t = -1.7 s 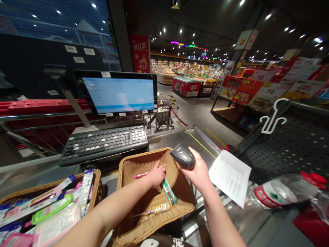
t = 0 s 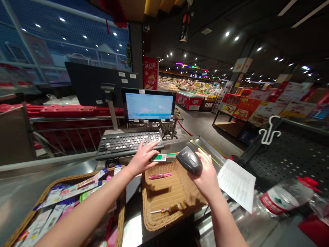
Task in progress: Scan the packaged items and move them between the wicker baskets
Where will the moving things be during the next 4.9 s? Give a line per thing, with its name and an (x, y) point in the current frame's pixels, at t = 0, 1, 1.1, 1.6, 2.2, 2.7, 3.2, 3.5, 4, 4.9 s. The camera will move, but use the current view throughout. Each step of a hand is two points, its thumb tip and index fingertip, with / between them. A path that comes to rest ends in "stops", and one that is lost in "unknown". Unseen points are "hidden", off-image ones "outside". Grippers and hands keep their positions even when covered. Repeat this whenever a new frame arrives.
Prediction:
black handheld barcode scanner: (190, 161) (150, 182) (148, 183) (133, 190) (111, 203) (113, 206) (170, 187) (189, 178) (194, 167) (192, 164)
green flat stationery packet: (164, 158) (133, 149) (131, 149) (113, 166) (99, 201) (107, 220) (107, 223) stops
yellow patterned pen: (168, 209) (168, 209) (168, 209) (168, 209) (168, 209) (168, 209) (168, 209) (168, 209) (168, 209) (176, 204)
left hand: (156, 161)/(158, 155) (112, 161)/(114, 153) (109, 163)/(111, 153) (81, 184)/(84, 174) (57, 232)/(63, 218) outside/(74, 230) (124, 196)/(129, 184) (157, 176)/(159, 175) (165, 201)/(163, 195) (172, 204)/(176, 202)
right hand: (190, 169)/(190, 158) (148, 195)/(146, 182) (147, 196)/(146, 181) (136, 203)/(131, 185) (114, 216)/(109, 199) (116, 221)/(112, 202) (166, 200)/(171, 178) (188, 187)/(189, 171) (196, 175)/(194, 163) (193, 172)/(192, 160)

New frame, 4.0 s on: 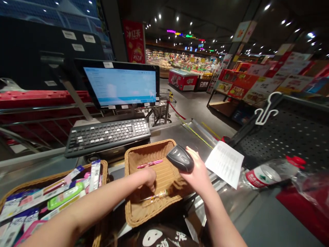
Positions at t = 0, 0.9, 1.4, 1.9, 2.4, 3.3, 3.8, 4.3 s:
black handheld barcode scanner: (180, 159) (177, 156) (183, 157) (178, 156) (151, 166) (104, 188) (74, 204) (73, 208)
yellow patterned pen: (156, 197) (165, 190) (157, 174) (146, 151) (118, 149) (58, 171) (16, 205) (25, 235)
left hand: (154, 189)/(152, 183) (161, 190)/(165, 188) unknown
right hand: (182, 169)/(180, 155) (179, 165)/(178, 151) (183, 165)/(184, 152) (176, 166)/(179, 150) (153, 177)/(154, 160) (106, 202)/(104, 183) (77, 218)/(73, 200) (74, 223)/(73, 202)

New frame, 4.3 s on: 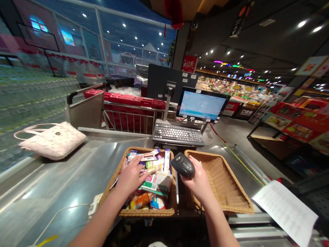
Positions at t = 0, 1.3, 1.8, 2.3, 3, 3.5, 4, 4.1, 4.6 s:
black handheld barcode scanner: (183, 166) (244, 161) (243, 157) stops
pink pen: (201, 167) (201, 167) (206, 171) (211, 175) (211, 186) (215, 193) (217, 182) (218, 182) (229, 156)
left hand: (147, 171)/(144, 171) (193, 181)/(195, 171) unknown
right hand: (184, 174)/(183, 163) (246, 168)/(244, 157) (245, 166)/(243, 154) (243, 165)/(241, 154) (244, 166)/(242, 156) (243, 165)/(240, 155) stops

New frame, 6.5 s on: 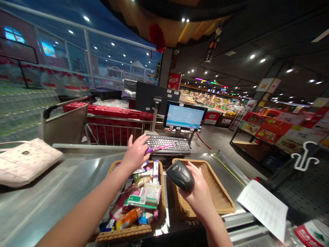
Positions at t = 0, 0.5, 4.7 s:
black handheld barcode scanner: (181, 176) (177, 182) (197, 180)
pink pen: (160, 148) (149, 163) (176, 176)
wicker basket with few or no items: (202, 189) (202, 189) (262, 181)
left hand: (148, 153)/(148, 153) (138, 170)/(138, 171) unknown
right hand: (183, 187)/(178, 173) (179, 191)/(175, 177) (265, 207)/(264, 207)

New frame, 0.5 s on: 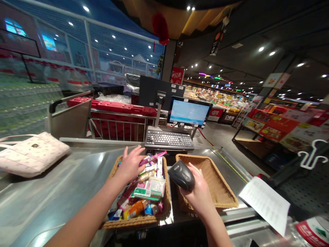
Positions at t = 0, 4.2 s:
black handheld barcode scanner: (182, 176) (200, 175)
pink pen: (153, 158) (179, 171)
wicker basket with few or no items: (204, 183) (267, 178)
right hand: (184, 185)/(180, 172) (269, 203)/(268, 203)

